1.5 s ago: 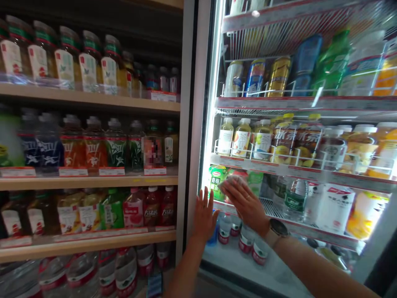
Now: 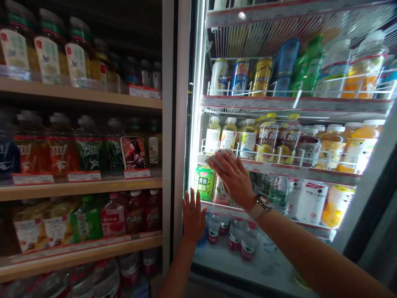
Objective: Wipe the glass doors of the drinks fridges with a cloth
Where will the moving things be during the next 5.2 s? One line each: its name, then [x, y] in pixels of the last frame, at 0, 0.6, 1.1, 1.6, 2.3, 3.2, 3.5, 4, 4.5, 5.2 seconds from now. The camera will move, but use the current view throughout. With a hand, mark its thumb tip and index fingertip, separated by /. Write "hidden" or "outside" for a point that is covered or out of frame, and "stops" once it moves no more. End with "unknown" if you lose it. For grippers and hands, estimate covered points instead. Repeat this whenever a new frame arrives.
white wiping cloth: [221, 159] [216, 207] [218, 176] [216, 198] [219, 213] [218, 210] [218, 202] [218, 183] [221, 190] [217, 216]
right hand: [221, 178]/[209, 165] [225, 219]/[209, 213] [219, 192]/[206, 181] [222, 210]/[208, 205] [225, 227]/[210, 219] [223, 224]/[209, 217] [223, 215]/[211, 209] [221, 198]/[208, 188] [227, 202]/[212, 194] [222, 229]/[208, 222]

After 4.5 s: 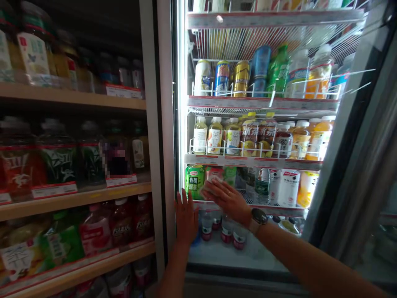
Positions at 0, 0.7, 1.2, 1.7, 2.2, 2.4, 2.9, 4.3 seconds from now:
white wiping cloth: [212, 188] [210, 213] [210, 155] [208, 214] [206, 149] [204, 184] [207, 195] [206, 190]
left hand: [196, 207]/[190, 193] [196, 208]/[190, 194] [197, 207]/[189, 193] [194, 207]/[190, 193] [194, 207]/[190, 193] [194, 207]/[190, 193] [197, 208]/[190, 193] [216, 198]/[204, 185]
right hand: [218, 198]/[203, 192] [215, 225]/[201, 221] [212, 172]/[200, 161] [215, 225]/[201, 220] [211, 167]/[200, 154] [209, 197]/[195, 190] [218, 203]/[202, 198] [259, 216]/[256, 204]

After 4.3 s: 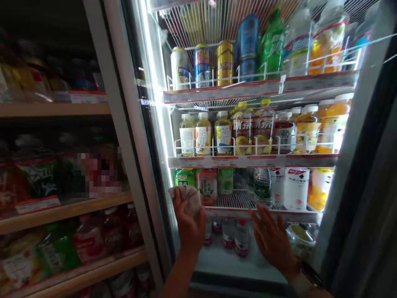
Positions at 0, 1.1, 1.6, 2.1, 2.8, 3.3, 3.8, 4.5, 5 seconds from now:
white wiping cloth: [187, 199] [186, 172] [163, 223] [164, 189] [172, 202] [174, 196] [177, 196] [193, 206] [177, 209]
left hand: [200, 208]/[184, 195] [195, 183]/[185, 167] [174, 229]/[159, 219] [175, 199]/[162, 186] [181, 214]/[170, 200] [185, 208]/[175, 193] [190, 207]/[178, 193] [198, 219]/[193, 204] [190, 221]/[179, 208]
right hand: [256, 226]/[249, 212] [271, 235]/[275, 223] [264, 241]/[266, 233] [266, 242]/[269, 235] [194, 188]/[171, 178] [172, 180]/[157, 159] [203, 200]/[192, 184] stops

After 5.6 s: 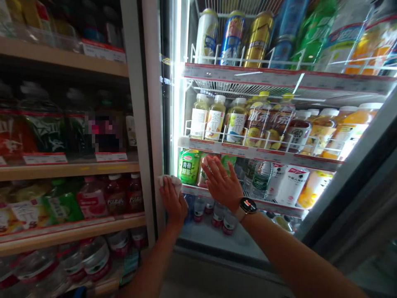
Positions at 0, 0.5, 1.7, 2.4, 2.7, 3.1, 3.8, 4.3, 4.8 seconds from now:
white wiping cloth: [170, 183] [162, 182] [208, 182] [211, 185] [164, 175] [212, 187] [199, 181] [168, 174] [205, 184]
left hand: [181, 193]/[171, 182] [172, 193]/[164, 181] [208, 193]/[208, 180] [214, 198]/[214, 186] [177, 185]/[166, 172] [213, 199]/[212, 187] [207, 195]/[201, 182] [179, 185]/[167, 173] [205, 196]/[205, 185]
right hand: [208, 180]/[202, 165] [207, 180]/[202, 164] [222, 195]/[220, 182] stops

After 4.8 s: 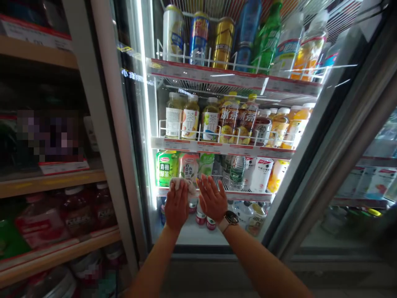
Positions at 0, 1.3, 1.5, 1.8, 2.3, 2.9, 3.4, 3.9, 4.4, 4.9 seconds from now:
white wiping cloth: [183, 185] [186, 184] [181, 181] [144, 180] [187, 186] [171, 183] [146, 182] [179, 182] [139, 181] [182, 185]
left hand: [183, 198]/[182, 187] [190, 196]/[185, 183] [190, 194]/[184, 180] [158, 190]/[143, 178] [192, 199]/[190, 186] [180, 195]/[171, 184] [158, 194]/[149, 182] [186, 194]/[179, 182] [155, 191]/[139, 180] [190, 197]/[185, 184]

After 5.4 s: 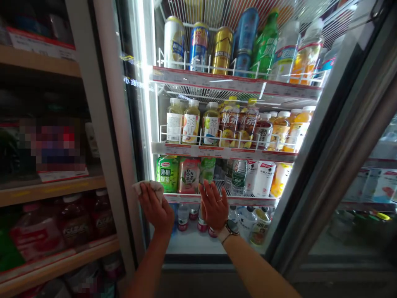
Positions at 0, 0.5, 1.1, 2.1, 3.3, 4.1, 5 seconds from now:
white wiping cloth: [149, 189] [180, 189] [184, 190] [189, 191] [144, 190] [164, 190] [169, 188]
left hand: [165, 197]/[150, 187] [182, 203]/[179, 190] [194, 203]/[185, 190] [196, 204]/[193, 191] [156, 201]/[146, 189] [171, 203]/[166, 189] [176, 202]/[169, 189]

